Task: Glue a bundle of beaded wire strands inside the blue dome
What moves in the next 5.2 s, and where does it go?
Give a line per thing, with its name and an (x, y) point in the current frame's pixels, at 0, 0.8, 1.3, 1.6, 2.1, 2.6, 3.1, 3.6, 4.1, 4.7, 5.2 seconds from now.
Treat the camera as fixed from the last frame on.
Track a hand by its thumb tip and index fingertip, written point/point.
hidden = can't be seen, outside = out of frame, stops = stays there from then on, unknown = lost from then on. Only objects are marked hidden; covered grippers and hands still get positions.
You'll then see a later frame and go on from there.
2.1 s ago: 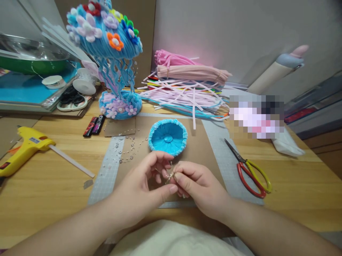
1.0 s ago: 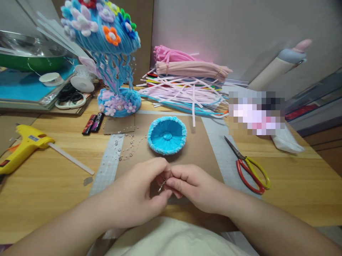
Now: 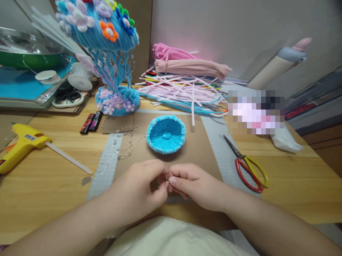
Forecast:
beaded wire bundle with small white battery box: (167, 181) (165, 180) (167, 177) (167, 177) (169, 179) (174, 191) (168, 174) (168, 175) (176, 189) (171, 178) (169, 174)
left hand: (163, 184)/(167, 187) (165, 184)/(170, 186) (167, 184)/(160, 176) (167, 178)/(159, 176) (162, 180)/(165, 185) (171, 199)/(167, 191) (165, 174)/(162, 174) (160, 175)/(165, 178) (170, 187)/(171, 189) (162, 177)/(167, 179) (161, 173)/(168, 178)
right hand: (169, 182)/(172, 191) (168, 178)/(174, 191) (176, 175)/(177, 179) (175, 178)/(172, 185) (178, 190)/(169, 193) (171, 182)/(176, 181) (175, 177)/(166, 180) (174, 192)/(170, 200) (179, 175)/(173, 179) (176, 185)/(171, 190) (176, 183)/(169, 182)

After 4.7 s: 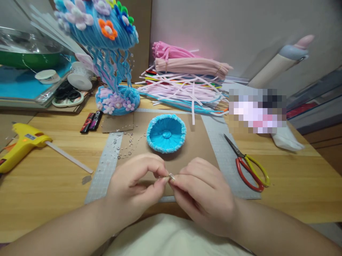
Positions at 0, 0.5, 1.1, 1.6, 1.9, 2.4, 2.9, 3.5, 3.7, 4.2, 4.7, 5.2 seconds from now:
beaded wire bundle with small white battery box: (171, 177) (170, 174) (172, 172) (165, 166) (166, 168) (169, 175) (170, 184) (174, 194) (174, 186) (170, 181) (170, 182) (163, 166)
left hand: (162, 176)/(167, 178) (161, 172)/(168, 177) (177, 174)/(169, 173) (159, 164)/(161, 166) (157, 165)/(161, 167) (157, 174)/(167, 175) (165, 188)/(172, 189) (171, 197)/(179, 200) (166, 189)/(175, 191) (162, 181)/(169, 184) (164, 182)/(169, 186) (170, 162)/(161, 166)
right hand: (176, 184)/(171, 189) (176, 182)/(169, 181) (169, 167)/(175, 171) (164, 177)/(164, 183) (168, 187)/(161, 181) (177, 180)/(168, 191) (176, 185)/(174, 189) (178, 191)/(180, 193) (175, 183)/(178, 188) (179, 182)/(172, 181) (176, 183)/(171, 186) (176, 162)/(170, 163)

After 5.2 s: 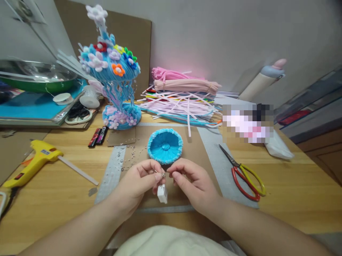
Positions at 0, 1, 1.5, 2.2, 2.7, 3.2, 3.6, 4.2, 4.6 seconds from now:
beaded wire bundle with small white battery box: (162, 176) hidden hidden (100, 176) (153, 148) (157, 159) (160, 161) stops
yellow hot glue gun: (41, 156) (41, 156) (14, 160) outside (219, 149) (209, 167) (210, 170) (214, 173) (213, 173)

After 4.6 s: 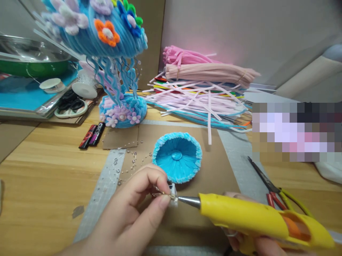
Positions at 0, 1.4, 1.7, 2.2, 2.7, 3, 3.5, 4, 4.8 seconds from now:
beaded wire bundle with small white battery box: (172, 196) (173, 194) (171, 192) (168, 189) (154, 174) (142, 191) (157, 204) (170, 189) (154, 196)
yellow hot glue gun: (263, 223) (256, 229) (255, 223) (276, 224) (235, 167) (223, 171) stops
blue pipe-cleaner dome: (177, 157) (177, 157) (177, 157) (177, 157) (177, 157) (177, 157) (171, 158) (177, 185) (158, 184)
left hand: (167, 189)/(167, 199) (173, 188)/(170, 196) (170, 188)/(167, 193) (166, 186)/(164, 191) (152, 169)/(148, 169) (144, 189)/(141, 184) (160, 202)/(154, 201) (165, 191)/(167, 193) (148, 197)/(148, 197)
right hand: (230, 231)/(232, 241) outside/(227, 243) (249, 240)/(228, 234) (262, 235)/(241, 231) (233, 166)/(227, 164) (236, 194)/(228, 196) (183, 157)/(180, 143) (187, 205)/(195, 178) (188, 187)/(184, 165)

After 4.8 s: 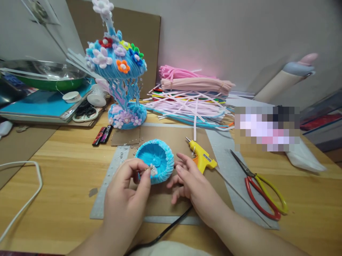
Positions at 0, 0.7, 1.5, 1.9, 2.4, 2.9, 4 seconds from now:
beaded wire bundle with small white battery box: (152, 169) (159, 175) (167, 173) (164, 174) (170, 174) (173, 180) hidden
blue pipe-cleaner dome: (155, 161) (161, 167) (167, 174) (173, 173) (176, 178) (174, 180) hidden
left hand: (148, 170)/(148, 170) (153, 176)/(156, 179) (158, 177)/(163, 179) (156, 180)/(160, 180) (165, 174)/(168, 174) (166, 175)/(168, 177) (168, 177)/(171, 177)
right hand: (175, 164)/(176, 154) (177, 202)/(176, 163) (179, 185)/(167, 168) (185, 212)/(177, 151) (184, 222)/(179, 150) (181, 228)/(176, 155) unknown

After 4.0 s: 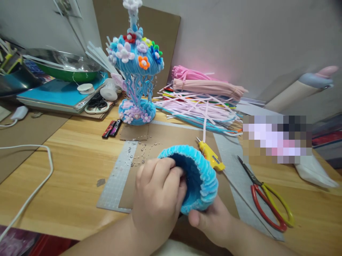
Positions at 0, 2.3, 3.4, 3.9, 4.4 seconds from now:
blue pipe-cleaner dome: hidden (192, 176) (200, 178) (197, 175) (194, 172)
left hand: (180, 174)/(182, 174) (186, 170)/(186, 178) (196, 173)/(195, 174) (191, 170)/(192, 173) (191, 170)/(192, 168)

